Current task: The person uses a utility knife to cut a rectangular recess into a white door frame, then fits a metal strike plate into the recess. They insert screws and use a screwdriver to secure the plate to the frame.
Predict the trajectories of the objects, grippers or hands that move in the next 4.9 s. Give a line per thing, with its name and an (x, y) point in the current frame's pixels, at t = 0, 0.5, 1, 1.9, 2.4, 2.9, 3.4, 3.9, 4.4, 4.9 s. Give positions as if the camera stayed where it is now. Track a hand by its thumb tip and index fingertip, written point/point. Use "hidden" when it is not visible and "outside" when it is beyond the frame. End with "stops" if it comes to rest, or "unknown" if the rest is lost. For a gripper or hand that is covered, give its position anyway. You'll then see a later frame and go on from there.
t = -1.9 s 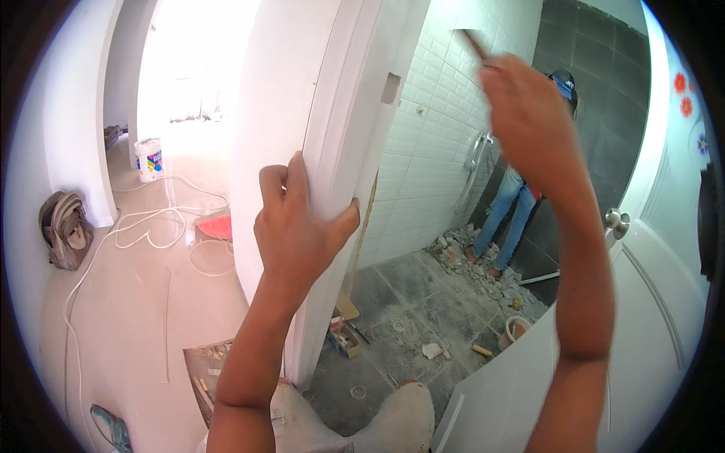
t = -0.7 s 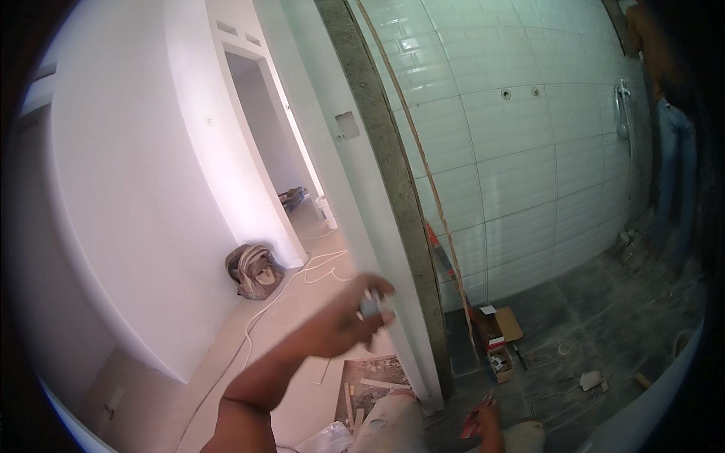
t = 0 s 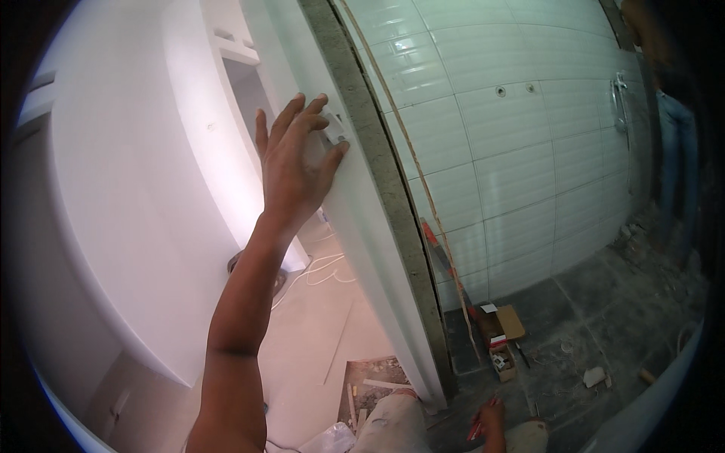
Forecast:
left hand: (339, 146)/(327, 125) (333, 151)/(335, 132) (335, 148)/(336, 132) (336, 150)/(345, 124) (332, 144)/(340, 122) (339, 162)/(335, 122) (326, 141)/(282, 111) (327, 128)/(281, 102) (343, 156)/(319, 112) (344, 150)/(337, 113)

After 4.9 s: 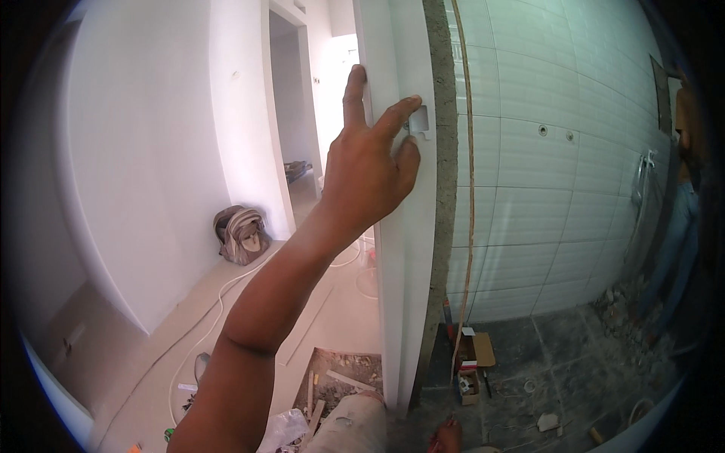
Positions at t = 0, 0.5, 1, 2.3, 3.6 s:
left hand: (409, 141)/(416, 100) (415, 142)/(417, 102) (410, 141)/(413, 120) (413, 141)/(414, 122) (413, 129)/(404, 90)
right hand: (437, 426)/(438, 429) (444, 423)/(441, 426) (441, 423)/(443, 422) (446, 421)/(442, 422) (445, 421)/(445, 416)

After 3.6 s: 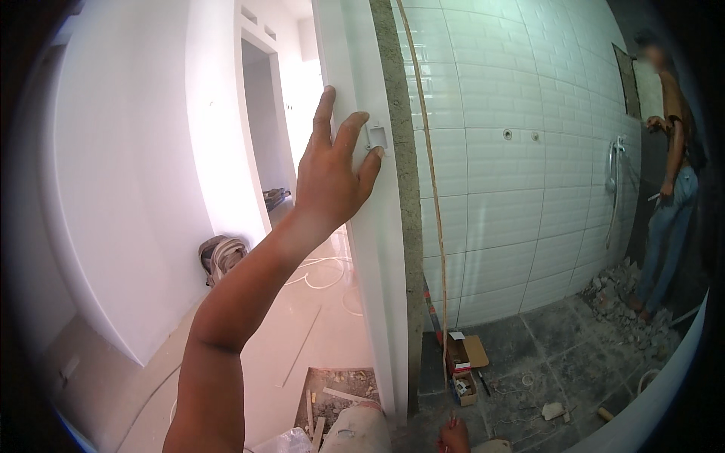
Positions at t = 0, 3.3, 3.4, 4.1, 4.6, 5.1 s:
metal strike plate: hidden (491, 307) (482, 275) (383, 140) stops
left hand: (372, 151)/(362, 117) (341, 141)/(350, 112) (357, 141)/(364, 108) (364, 162)/(356, 116) (369, 161)/(365, 118) (374, 159)/(370, 115)
right hand: (445, 424)/(445, 420) (499, 310)/(498, 306) (494, 281)/(492, 274) (398, 136)/(398, 133) (396, 136)/(400, 145) (394, 132)/(400, 144)

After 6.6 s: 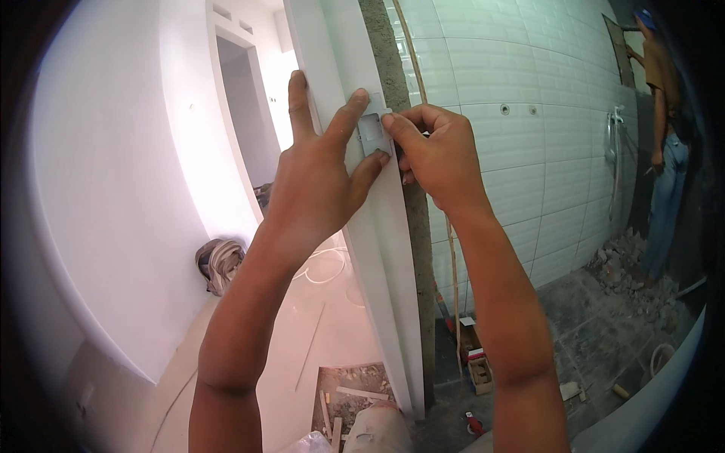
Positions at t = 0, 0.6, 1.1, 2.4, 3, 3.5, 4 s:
metal strike plate: (372, 129) (362, 119) (315, 118) (283, 138) (326, 128) (280, 140) hidden
short red pencil: hidden hidden hidden hidden hidden (476, 452) (448, 421)
left hand: (372, 158)/(358, 96) (357, 146)/(345, 88) (319, 148)/(303, 81) (306, 179)/(258, 97) (332, 162)/(310, 91) (298, 164)/(279, 123) (309, 151)/(295, 103)
right hand: (383, 115)/(390, 132) (432, 315)/(431, 332) (408, 434)/(407, 434) (389, 394)/(388, 398) (416, 383)/(418, 387) (474, 451)/outside (446, 429)/(445, 428)

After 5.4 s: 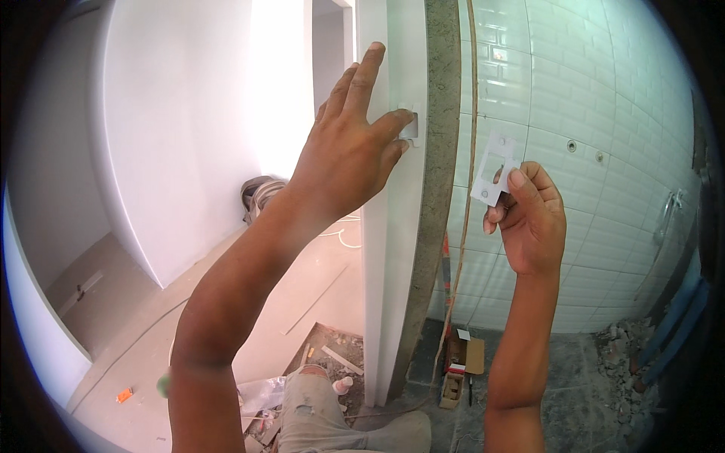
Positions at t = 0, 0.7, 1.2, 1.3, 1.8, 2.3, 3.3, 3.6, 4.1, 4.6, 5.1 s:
white plastic strike box insert: (409, 127) (409, 124) (421, 248) (422, 264) (436, 267) (430, 281) (485, 297) (459, 269) (434, 170) (416, 123) (408, 125)
metal strike plate: (494, 169) (485, 189) (462, 246) (445, 264) (442, 298) (440, 295) (478, 327) (480, 296) (450, 209) (445, 189) (440, 171)
left hand: (398, 141)/(404, 116) (397, 138)/(392, 131) (412, 280)/(409, 267) (417, 287)/(416, 272) (421, 297)/(417, 289) (409, 295)/(404, 285) (308, 264)/(310, 259) (313, 269)/(319, 261) (372, 206)/(356, 189) (397, 125)/(377, 108) (398, 134)/(404, 104)
right hand: (518, 169)/(513, 179) (508, 189)/(505, 199) (465, 251)/(454, 239) (453, 261)/(442, 257) (440, 272)/(433, 281) (433, 278)/(433, 279) (499, 304)/(472, 309) (444, 290)/(465, 279) (416, 196)/(448, 198) (404, 146)/(434, 148) (418, 138)/(435, 160)

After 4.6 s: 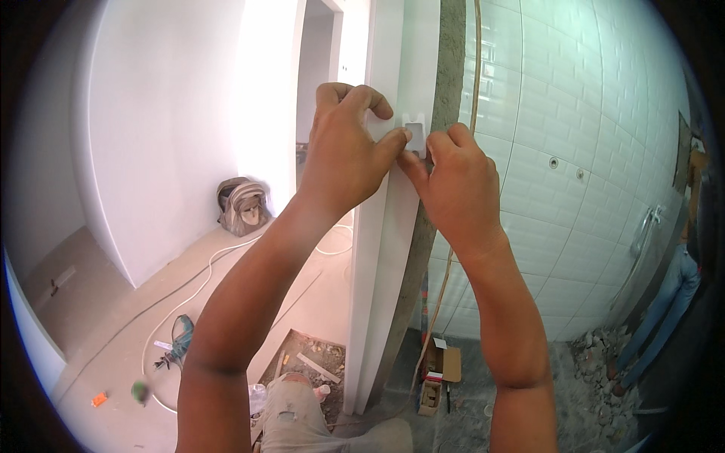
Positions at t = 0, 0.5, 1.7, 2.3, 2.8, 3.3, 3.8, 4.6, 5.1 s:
white plastic strike box insert: (415, 135) (407, 135) (415, 139) (418, 140) (420, 139) (418, 139) (422, 140) (438, 154) (441, 187)
metal strike plate: (440, 202) (434, 184) (442, 164) (434, 141) (423, 139) (419, 139) (423, 140) (438, 154) (442, 186)
left hand: (396, 135)/(377, 116) (396, 145)/(405, 114) (403, 156)/(419, 119) (400, 160)/(417, 113) (398, 172)/(416, 114) (404, 170)/(414, 112) (411, 178)/(403, 112) (420, 189)/(403, 121) (328, 263)/(338, 234)
right hand: (401, 156)/(430, 161) (416, 149)/(429, 173) (444, 150)/(445, 157) (441, 139)/(446, 122) (434, 132)/(439, 126) (427, 131)/(435, 132) (433, 136)/(440, 138) (456, 154)/(455, 160) (449, 200)/(452, 203)

